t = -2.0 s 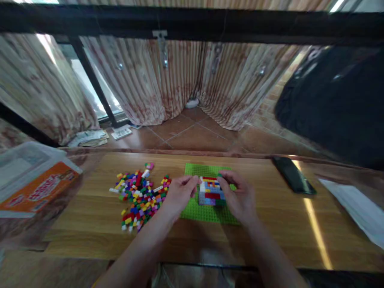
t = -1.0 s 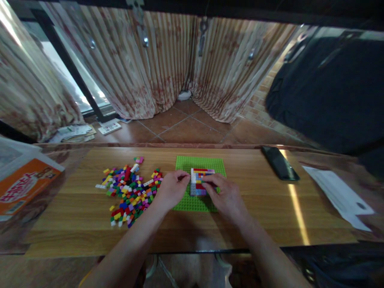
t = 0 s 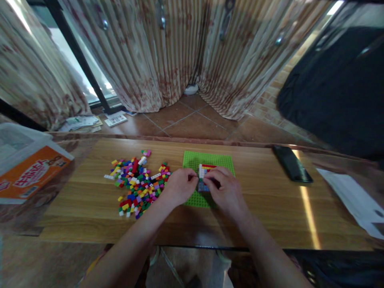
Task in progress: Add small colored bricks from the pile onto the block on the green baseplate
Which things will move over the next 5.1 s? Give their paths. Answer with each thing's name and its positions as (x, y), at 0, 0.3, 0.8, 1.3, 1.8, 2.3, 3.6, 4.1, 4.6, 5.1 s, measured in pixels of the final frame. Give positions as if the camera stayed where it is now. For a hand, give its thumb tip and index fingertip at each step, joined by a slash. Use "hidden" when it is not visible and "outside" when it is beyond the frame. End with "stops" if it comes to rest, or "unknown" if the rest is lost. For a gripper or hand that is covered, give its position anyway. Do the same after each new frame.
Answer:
left hand: (195, 178)/(199, 183) (195, 178)/(199, 184) (195, 178)/(199, 184) (195, 178)/(199, 185) (195, 178)/(198, 186) (195, 177)/(198, 183) (201, 175)/(208, 167) (195, 178)/(200, 182) stops
right hand: (205, 178)/(204, 182) (204, 177)/(203, 180) (203, 176)/(202, 179) (202, 176)/(201, 180) (201, 177)/(202, 180) (200, 177)/(202, 180) (205, 176)/(200, 174) (206, 182)/(202, 181) (205, 180)/(204, 182) (205, 180)/(204, 183)

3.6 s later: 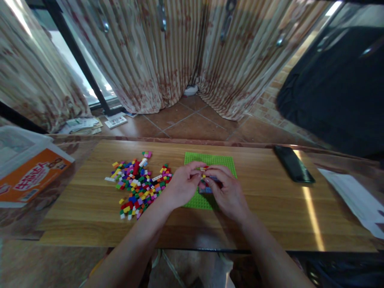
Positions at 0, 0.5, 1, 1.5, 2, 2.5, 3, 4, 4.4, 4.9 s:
left hand: (203, 176)/(209, 168) (196, 180)/(201, 183) (201, 179)/(202, 183) (203, 179)/(202, 181) (202, 179)/(201, 180) (203, 178)/(200, 178) (210, 177)/(199, 176) (206, 176)/(196, 174) (218, 178)/(201, 177) (208, 176)/(198, 176)
right hand: (207, 177)/(201, 175) (207, 184)/(204, 182) (206, 182)/(206, 183) (207, 182)/(206, 185) (206, 182)/(206, 186) (207, 181)/(205, 183) (207, 180)/(206, 183) (203, 178)/(204, 179) (204, 178)/(207, 181) (208, 180)/(208, 183)

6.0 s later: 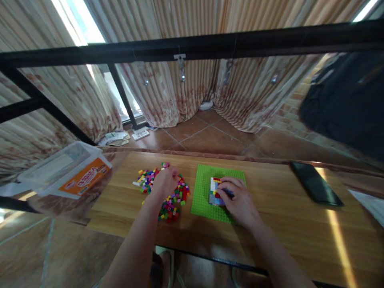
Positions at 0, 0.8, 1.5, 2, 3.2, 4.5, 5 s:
left hand: (176, 177)/(178, 178) (176, 182)/(177, 183) (174, 178)/(177, 180) (203, 182)/(206, 184) (204, 185)/(208, 185) stops
right hand: (218, 189)/(216, 190) (218, 190)/(217, 191) (218, 190)/(217, 191) (218, 186)/(214, 182) (217, 193)/(216, 195) (217, 188)/(218, 179) (216, 188)/(217, 179)

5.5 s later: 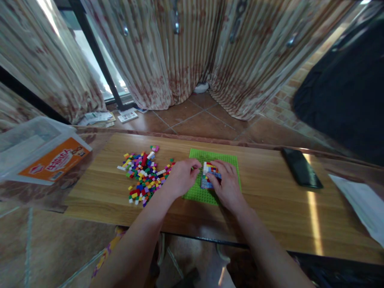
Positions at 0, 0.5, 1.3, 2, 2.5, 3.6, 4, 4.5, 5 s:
long white brick: (161, 172) (161, 172) (161, 172) (161, 172) (161, 172) (161, 172) (174, 171) (193, 169) (217, 167)
left hand: (197, 169)/(202, 170) (201, 172)/(207, 170) (201, 169)/(205, 166) (200, 172)/(204, 171) (204, 174)/(206, 171) (209, 174)/(206, 169) (168, 166)/(167, 166) (163, 169)/(163, 173) (216, 168)/(213, 166)
right hand: (208, 173)/(209, 163) (216, 170)/(210, 164) (216, 175)/(213, 175) (215, 177)/(213, 179) (215, 177)/(213, 180) (213, 190)/(215, 164) (214, 190)/(215, 165) (214, 190)/(215, 165) (222, 174)/(220, 169)

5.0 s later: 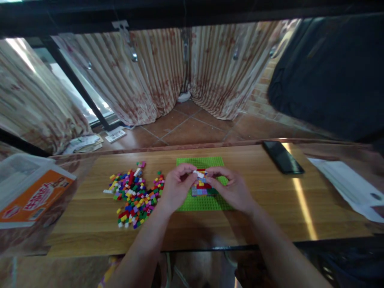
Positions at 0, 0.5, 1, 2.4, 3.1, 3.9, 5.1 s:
long white brick: (199, 174) (210, 178) (210, 184) (205, 186) stops
left hand: (199, 175)/(197, 173) (205, 178)/(206, 178) (191, 173)/(193, 174) (191, 175)/(192, 174) (171, 172)/(174, 172) (163, 183)/(168, 183) (202, 184)/(199, 182)
right hand: (207, 179)/(205, 174) (212, 180)/(207, 179) (213, 184)/(211, 183) (205, 177)/(210, 164) (223, 163)/(217, 165) (219, 165)/(213, 168) (202, 184)/(196, 183)

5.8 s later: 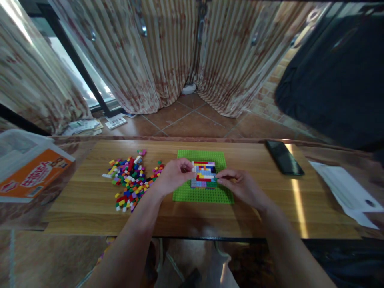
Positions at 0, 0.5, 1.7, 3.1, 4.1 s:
green baseplate with brick block: (202, 176) (202, 176) (200, 167) (198, 170) (198, 170)
small green brick: (216, 178) (215, 176) (214, 167) hidden hidden
left hand: (195, 175)/(193, 173) (196, 176)/(194, 174) (195, 178)/(195, 161) (188, 174)/(190, 177) (187, 174)/(189, 178)
right hand: (218, 180)/(215, 181) (216, 178)/(217, 179) (215, 168)/(214, 172) (197, 178)/(199, 160) (197, 178)/(199, 161)

